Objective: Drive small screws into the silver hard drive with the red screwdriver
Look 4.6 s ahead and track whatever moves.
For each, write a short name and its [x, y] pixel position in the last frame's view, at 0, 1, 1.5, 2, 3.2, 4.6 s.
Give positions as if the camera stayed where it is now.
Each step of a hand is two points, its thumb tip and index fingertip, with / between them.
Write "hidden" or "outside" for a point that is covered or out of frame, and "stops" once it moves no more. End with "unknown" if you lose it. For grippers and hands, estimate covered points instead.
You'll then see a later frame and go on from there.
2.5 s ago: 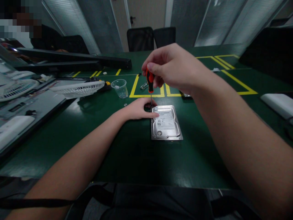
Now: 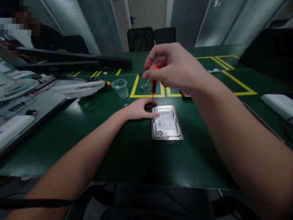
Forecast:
right hand: [145, 77]/[147, 73] [142, 73]/[151, 77] [145, 79]/[148, 74] [145, 67]/[142, 74] [142, 74]/[147, 79] [143, 72]/[147, 78]

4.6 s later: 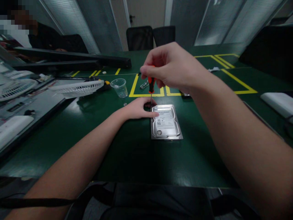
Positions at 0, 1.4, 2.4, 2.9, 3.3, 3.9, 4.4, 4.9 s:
right hand: [141, 71]/[146, 77] [139, 70]/[146, 76] [146, 75]/[147, 73] [142, 67]/[143, 75] [141, 71]/[147, 73] [142, 70]/[145, 78] [143, 68]/[141, 76] [143, 75]/[150, 75]

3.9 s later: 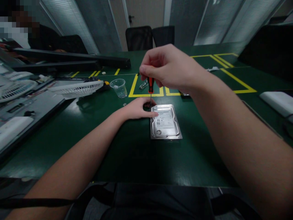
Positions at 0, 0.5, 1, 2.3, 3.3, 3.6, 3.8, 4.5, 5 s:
right hand: [141, 70]/[144, 78] [142, 68]/[140, 76] [142, 76]/[149, 75] [142, 74]/[149, 74] [142, 69]/[141, 78] [139, 70]/[143, 79] [139, 75]/[147, 77] [137, 71]/[143, 81] [136, 71]/[142, 79]

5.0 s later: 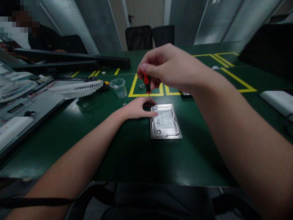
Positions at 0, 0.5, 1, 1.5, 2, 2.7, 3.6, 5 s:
red and black screwdriver: [148, 84] [149, 85] [151, 84] [148, 85] [148, 85] [147, 84] [151, 87] [154, 87]
silver hard drive: [165, 121] [165, 121] [165, 121] [165, 121] [165, 121] [165, 122] [166, 122] [168, 127]
left hand: [159, 115]/[156, 106] [159, 115]/[157, 106] [159, 115]/[157, 106] [159, 115]/[157, 106] [159, 115]/[157, 106] [159, 115]/[157, 105] [159, 115]/[157, 107] [161, 121]/[159, 110]
right hand: [136, 70]/[141, 78] [138, 77]/[150, 75] [140, 77]/[142, 74] [135, 67]/[144, 82] [135, 69]/[142, 80] [137, 65]/[146, 69] [148, 70]/[148, 75] [157, 66]/[146, 71]

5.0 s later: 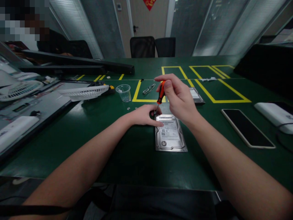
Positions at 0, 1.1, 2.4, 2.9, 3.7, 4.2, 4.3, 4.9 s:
right hand: [165, 81]/[154, 83] [167, 77]/[160, 84] [178, 67]/[163, 85] [165, 77]/[166, 85] [165, 77]/[166, 86] [179, 68]/[160, 85] [180, 67]/[161, 86] [165, 77]/[163, 83]

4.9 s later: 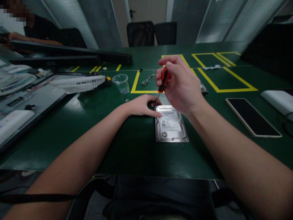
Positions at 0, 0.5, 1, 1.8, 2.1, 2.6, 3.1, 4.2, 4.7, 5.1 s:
right hand: [167, 57]/[163, 65] [179, 46]/[164, 68] [167, 57]/[165, 69] [164, 59]/[168, 69] [178, 45]/[165, 71] [167, 59]/[168, 71] [184, 41]/[164, 69] [164, 56]/[162, 72] [183, 42]/[164, 68] [172, 56]/[170, 71]

